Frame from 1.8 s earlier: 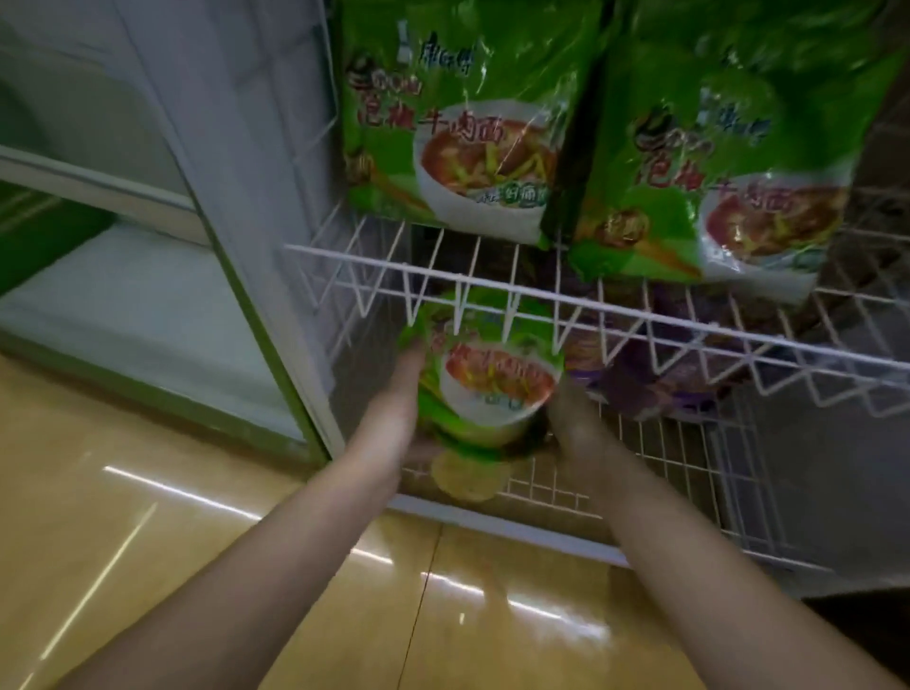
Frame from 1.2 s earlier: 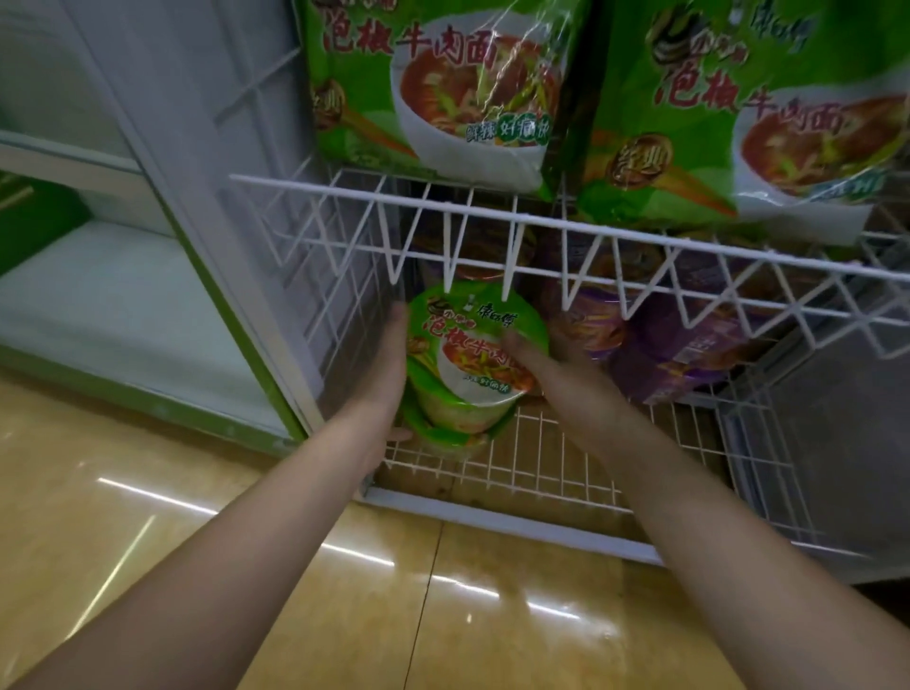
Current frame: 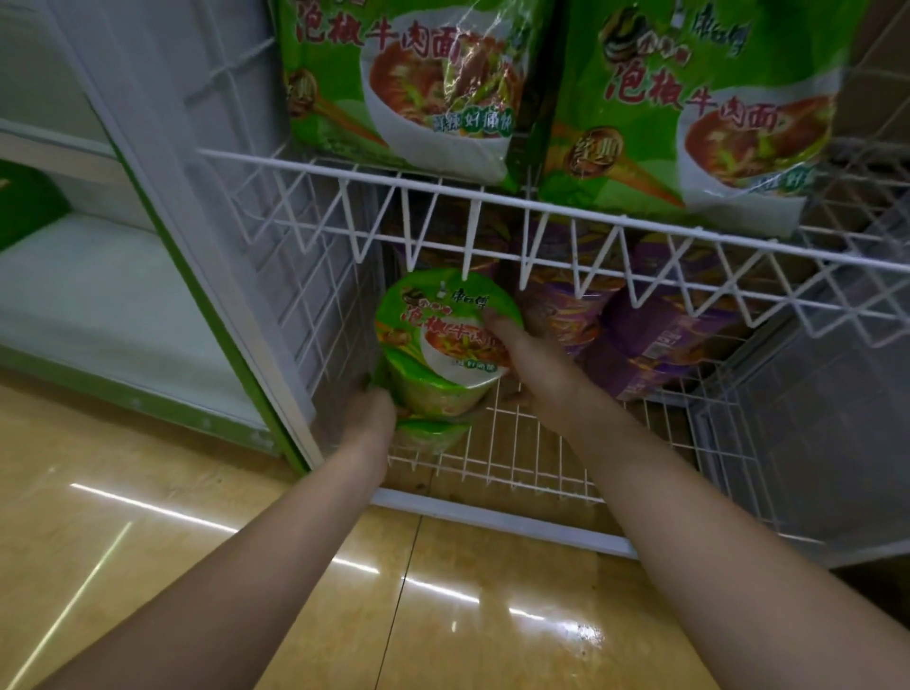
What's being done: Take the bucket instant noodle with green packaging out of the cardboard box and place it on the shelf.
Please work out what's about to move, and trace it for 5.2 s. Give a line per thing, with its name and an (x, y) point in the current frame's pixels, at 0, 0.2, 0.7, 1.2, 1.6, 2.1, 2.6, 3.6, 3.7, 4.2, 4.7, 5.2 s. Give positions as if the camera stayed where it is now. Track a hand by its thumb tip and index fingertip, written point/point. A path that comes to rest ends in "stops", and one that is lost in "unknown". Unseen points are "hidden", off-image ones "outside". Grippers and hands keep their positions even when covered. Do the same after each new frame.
stack of two green noodle buckets: (442, 353) (423, 352) (414, 352) (417, 356) (398, 381) stops
left hand: (382, 386)/(392, 371) (370, 349)/(404, 353) (362, 335)/(390, 342) (356, 336)/(388, 340) (309, 366)/(320, 357) unknown
right hand: (479, 310)/(485, 309) (456, 308)/(466, 325) (443, 303)/(451, 322) (465, 295)/(454, 317) (562, 311)/(536, 312) unknown

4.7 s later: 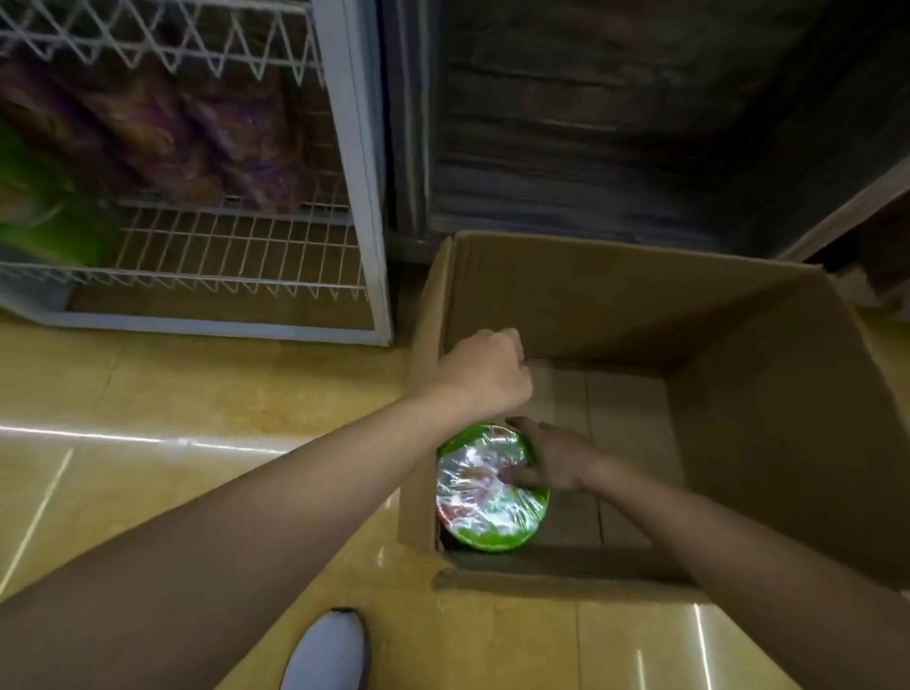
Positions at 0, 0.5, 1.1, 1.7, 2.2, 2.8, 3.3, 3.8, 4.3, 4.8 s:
green instant noodle bucket: (491, 487) (552, 375) (546, 358) (555, 380) (553, 365) (548, 348) (711, 199) hidden hidden outside
green instant noodle bucket: hidden (490, 493) (493, 487) (572, 458) (572, 458) (551, 421) (579, 405) (45, 310) (50, 239) (50, 225)
left hand: (517, 364)/(520, 362) (527, 359)/(514, 344) (511, 330)/(497, 311) (543, 332)/(543, 325) (528, 364)/(522, 330) (506, 323)/(518, 309) (584, 166)/(606, 170) unknown
right hand: (496, 475)/(505, 425) (573, 365)/(568, 360) (520, 457)/(522, 445) (582, 361)/(575, 333) (595, 380)/(584, 396) (573, 407)/(588, 390) (645, 372)/(644, 335) outside/(317, 13) outside unknown

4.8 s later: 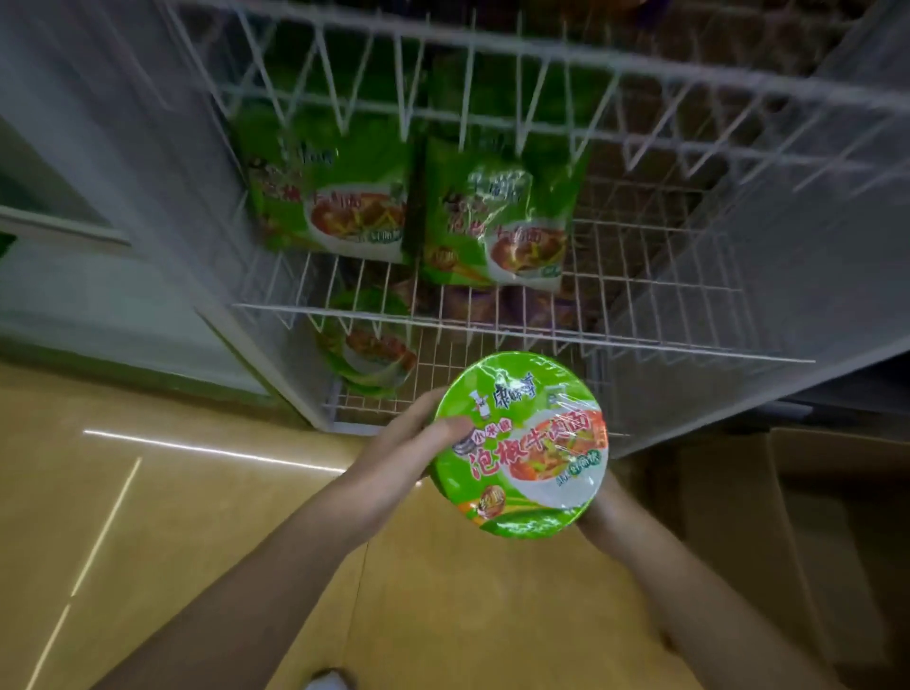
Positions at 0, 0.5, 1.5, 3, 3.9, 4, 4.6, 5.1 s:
green instant noodle bucket: (520, 444) (492, 358) (468, 351) (463, 345) (463, 345) (463, 345) hidden hidden
green instant noodle bucket: (586, 478) (470, 414) (461, 400) (456, 403) hidden hidden hidden hidden
left hand: (476, 423)/(480, 395) (461, 342)/(466, 350) (419, 360)/(424, 355) (444, 374)/(432, 327) (447, 416)/(439, 372) (468, 380)/(459, 319) unknown

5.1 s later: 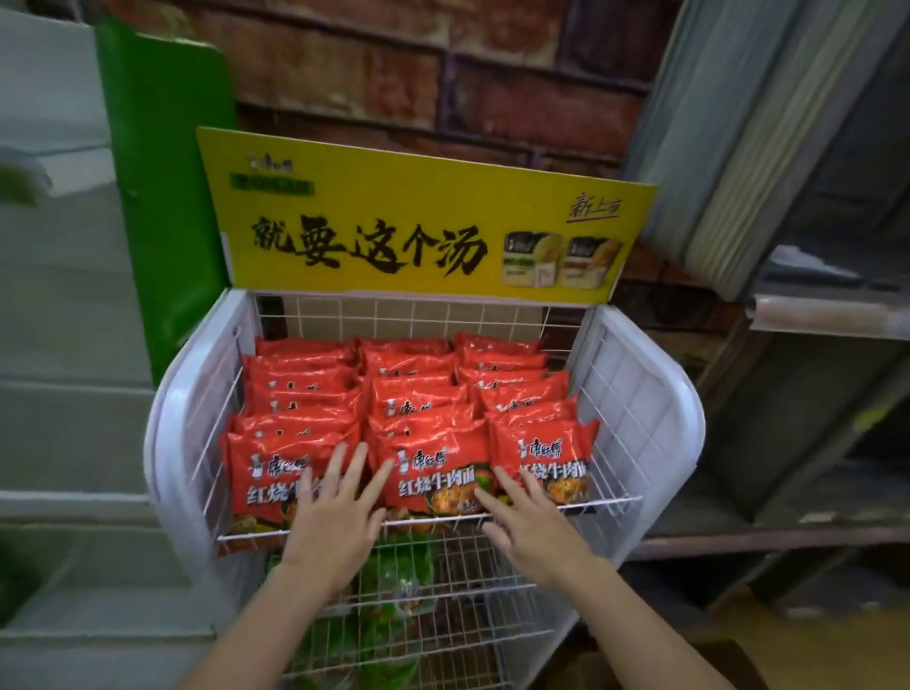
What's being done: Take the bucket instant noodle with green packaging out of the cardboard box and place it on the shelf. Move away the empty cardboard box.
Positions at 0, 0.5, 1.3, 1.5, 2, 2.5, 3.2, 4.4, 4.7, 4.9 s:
open cardboard box: (682, 672) (682, 672) (682, 672) (682, 672) (682, 672) (682, 672) outside outside outside outside
left hand: (385, 508)/(376, 476) (440, 538)/(441, 445) (599, 505)/(595, 454) (695, 544)/(699, 495) outside (778, 655)/(775, 633) (649, 664)/(656, 634) (881, 671)/(875, 660) outside outside
right hand: (478, 521)/(473, 483) (542, 494)/(528, 440) (672, 501)/(661, 468) (778, 546)/(768, 513) outside outside outside outside outside outside

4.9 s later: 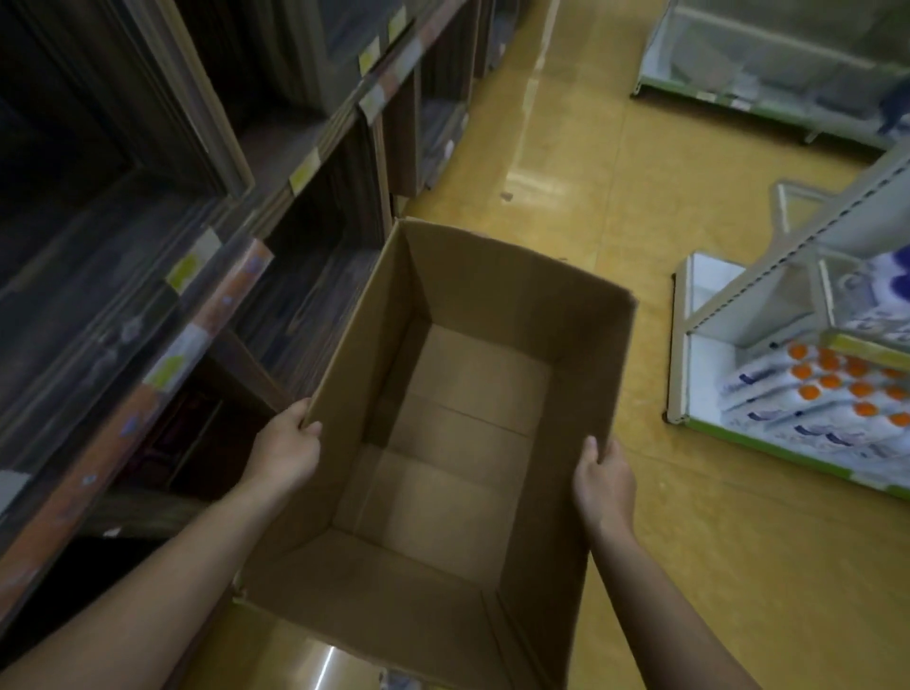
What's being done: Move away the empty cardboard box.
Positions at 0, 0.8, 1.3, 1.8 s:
open cardboard box: (444, 458) (481, 299) (454, 308) (445, 310)
left hand: (317, 418)/(324, 400) (409, 241)/(403, 235) (394, 264)/(393, 260) (388, 270)/(382, 264)
right hand: (591, 433)/(599, 427) (568, 259)/(570, 259) (521, 274)/(525, 273) (503, 276)/(510, 271)

